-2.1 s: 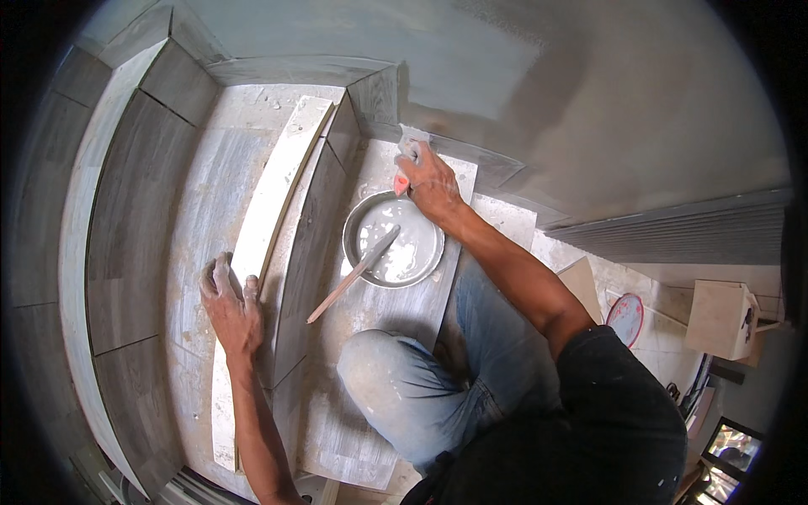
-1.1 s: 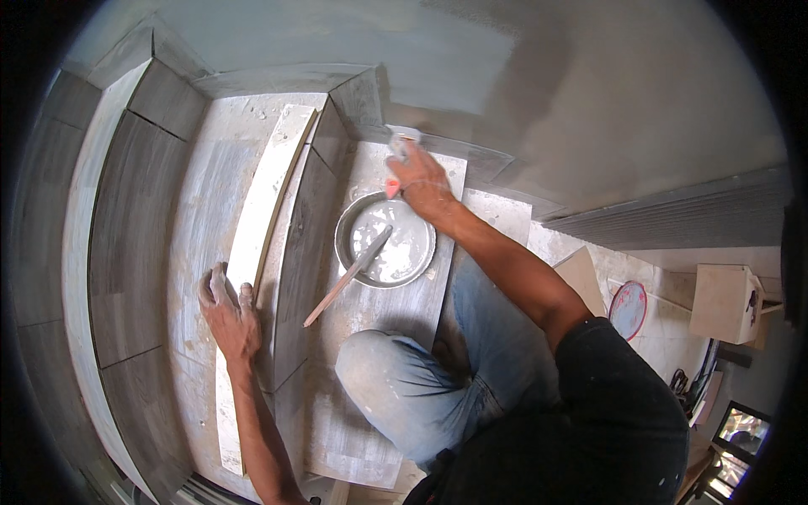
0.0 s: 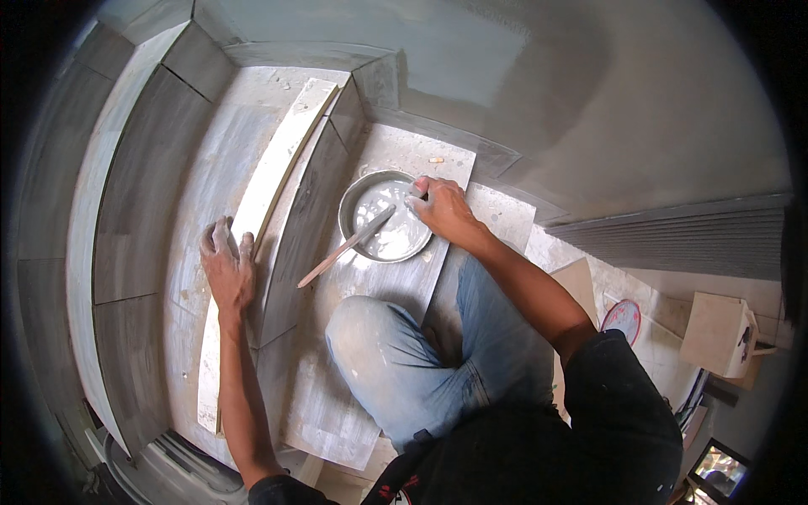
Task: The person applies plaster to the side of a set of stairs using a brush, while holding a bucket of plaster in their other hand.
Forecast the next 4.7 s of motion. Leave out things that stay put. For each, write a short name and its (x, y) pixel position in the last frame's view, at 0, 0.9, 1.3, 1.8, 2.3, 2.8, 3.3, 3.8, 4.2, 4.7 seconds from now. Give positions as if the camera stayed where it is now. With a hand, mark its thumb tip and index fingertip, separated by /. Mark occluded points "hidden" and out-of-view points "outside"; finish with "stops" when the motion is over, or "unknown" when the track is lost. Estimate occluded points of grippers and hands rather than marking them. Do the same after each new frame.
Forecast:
paintbrush with red-tipped handle: (414, 196) (470, 204) (484, 103) (516, 121) (506, 141) (467, 127) (538, 86) (543, 84) (492, 96) (496, 69)
right hand: (414, 200)/(419, 187) (483, 211)/(478, 202) (480, 117)/(488, 107) (504, 142)/(508, 129) (498, 156)/(503, 145) (469, 144)/(469, 133) (537, 108)/(529, 85) (541, 109)/(531, 84) (503, 112)/(479, 94) (501, 86)/(482, 68)

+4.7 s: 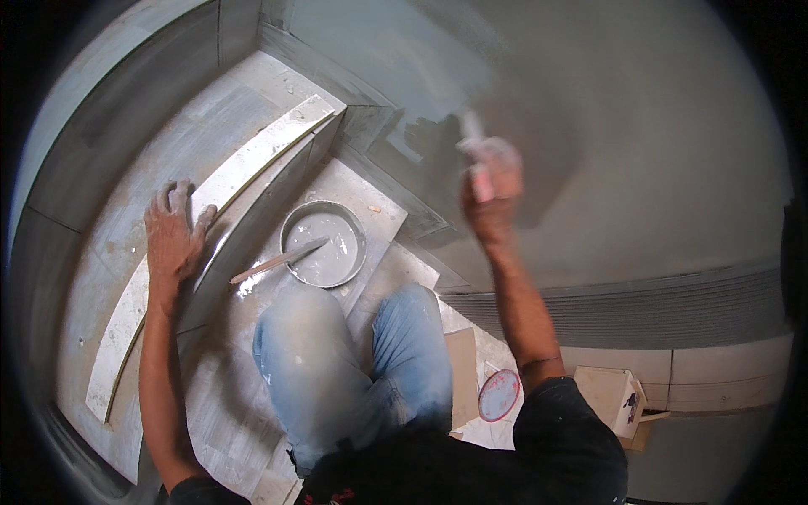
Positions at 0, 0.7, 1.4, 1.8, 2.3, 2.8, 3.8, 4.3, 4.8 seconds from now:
paintbrush with red-tipped handle: (477, 153) (464, 186) (428, 150) (444, 132) (406, 156) (439, 127) (434, 148) (443, 163) (410, 184)
right hand: (474, 166)/(468, 149) (465, 214)/(455, 195) (431, 168)/(425, 150) (442, 146)/(439, 133) (417, 163)/(409, 153) (434, 144)/(431, 132) (440, 155)/(438, 147) (449, 177)/(446, 168) (412, 200)/(411, 188)

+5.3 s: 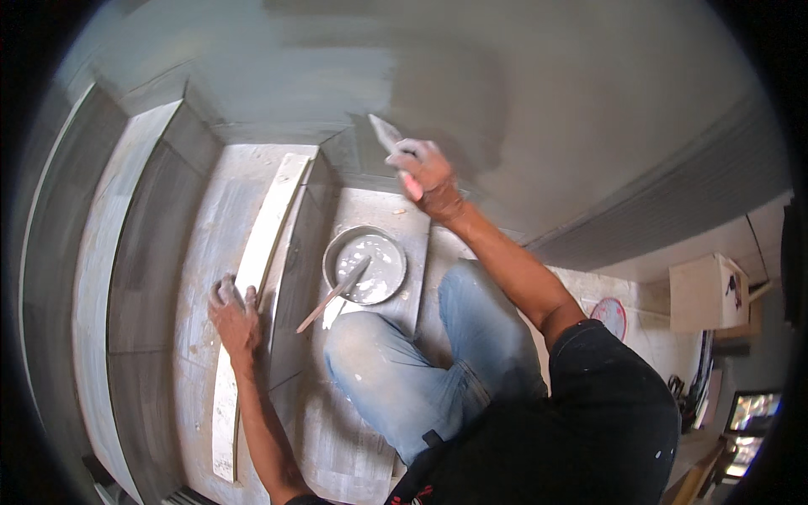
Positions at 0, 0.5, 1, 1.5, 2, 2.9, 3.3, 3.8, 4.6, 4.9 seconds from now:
paintbrush with red-tipped handle: (396, 151) (517, 207) (539, 229) (452, 162) (394, 140) (407, 242) (429, 254) (424, 252) (341, 117) (356, 116)
right hand: (405, 171)/(394, 161) (509, 226)/(507, 213) (535, 247)/(534, 232) (455, 175)/(453, 163) (409, 159)/(390, 149) (404, 243)/(414, 235) (444, 246)/(439, 247) (441, 246)/(433, 251) (349, 132)/(351, 121) (363, 143)/(360, 133)

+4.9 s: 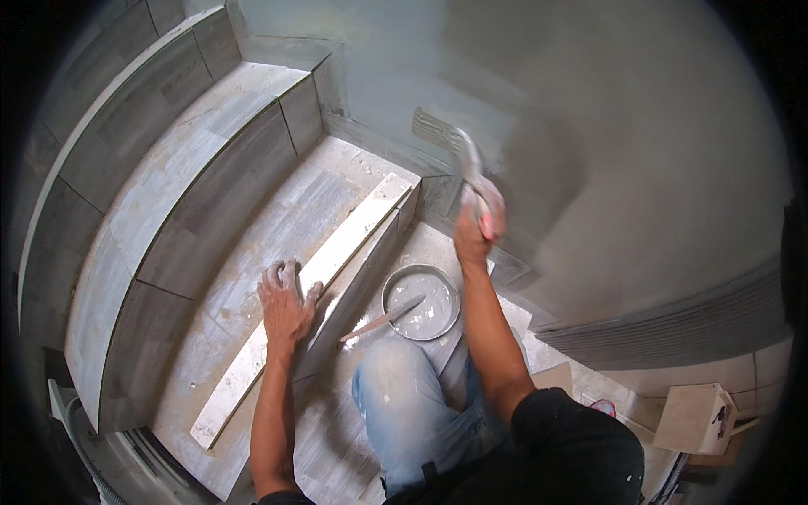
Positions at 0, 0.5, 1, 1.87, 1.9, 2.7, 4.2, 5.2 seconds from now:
paintbrush with red-tipped handle: (472, 169) (452, 156) (399, 136) (387, 132) (394, 136) (390, 89) (339, 97) (337, 147)
left hand: (318, 286)/(292, 263) (313, 267)/(290, 246) (306, 238)/(295, 222) (293, 237)/(285, 223) (291, 237)/(283, 223) (292, 228)/(282, 217) (296, 225)/(285, 217) (286, 230)/(282, 220)
right hand: (468, 195)/(471, 186) (449, 176)/(451, 165) (398, 153)/(398, 143) (387, 151)/(385, 140) (391, 151)/(389, 141) (394, 94)/(394, 86) (342, 102)/(339, 91) (329, 165)/(329, 160)

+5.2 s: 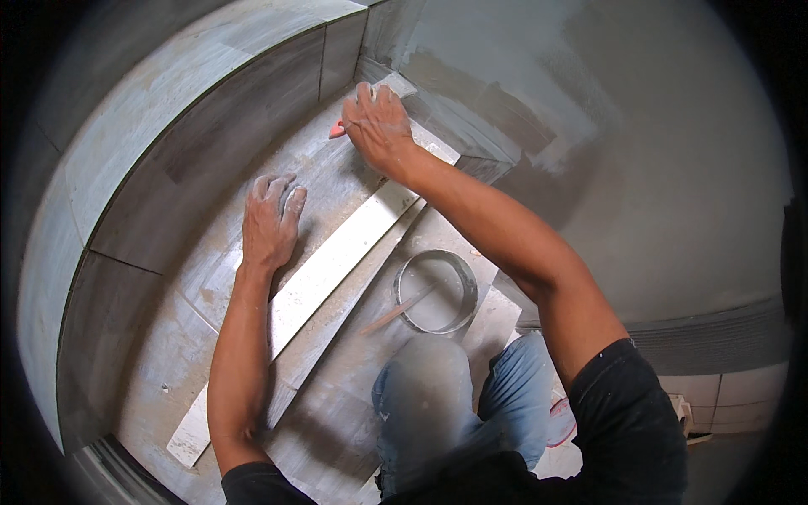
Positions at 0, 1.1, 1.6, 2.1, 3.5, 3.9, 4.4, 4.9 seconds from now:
paintbrush with red-tipped handle: (376, 101) (372, 95) (403, 109) (431, 125) (461, 150) (528, 201) (487, 149) (454, 126)
right hand: (362, 120)/(362, 114) (337, 115)/(352, 103) (376, 122)/(385, 116) (407, 137)/(414, 132) (434, 168)/(443, 157) (509, 223)/(517, 213) (479, 174)/(481, 156) (436, 154)/(442, 133)

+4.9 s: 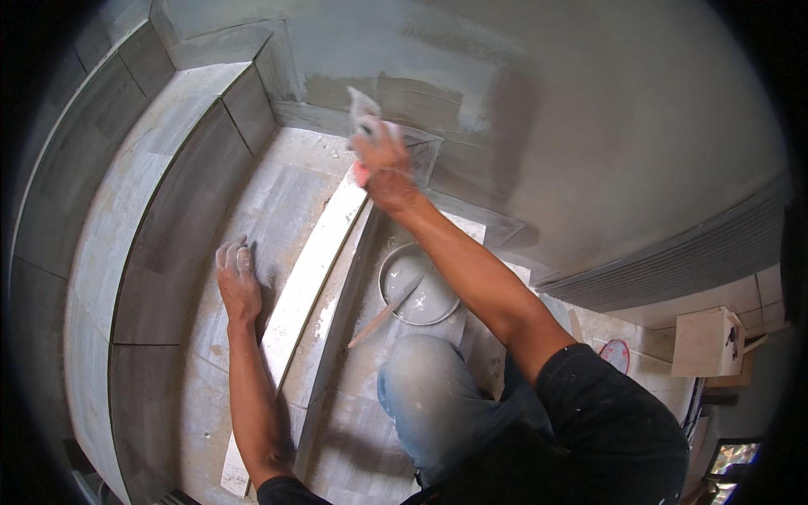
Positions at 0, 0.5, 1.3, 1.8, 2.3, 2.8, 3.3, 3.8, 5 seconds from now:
paintbrush with red-tipped handle: (364, 131) (355, 134) (375, 167) (331, 152) (389, 159) (464, 169) (478, 166) (446, 155) (421, 84)
left hand: (244, 250)/(245, 239) (243, 251)/(243, 240) (244, 250)/(244, 240) (243, 248)/(245, 241) (240, 249)/(243, 241) (239, 250)/(241, 241) (236, 255)/(237, 245) (236, 253)/(239, 245) (283, 230)/(260, 224)
right hand: (360, 163)/(354, 144) (353, 165)/(348, 147) (376, 193)/(371, 178) (326, 176)/(325, 164) (373, 186)/(377, 171) (449, 186)/(449, 179) (461, 178)/(468, 168) (427, 170)/(430, 155) (416, 106)/(414, 92)

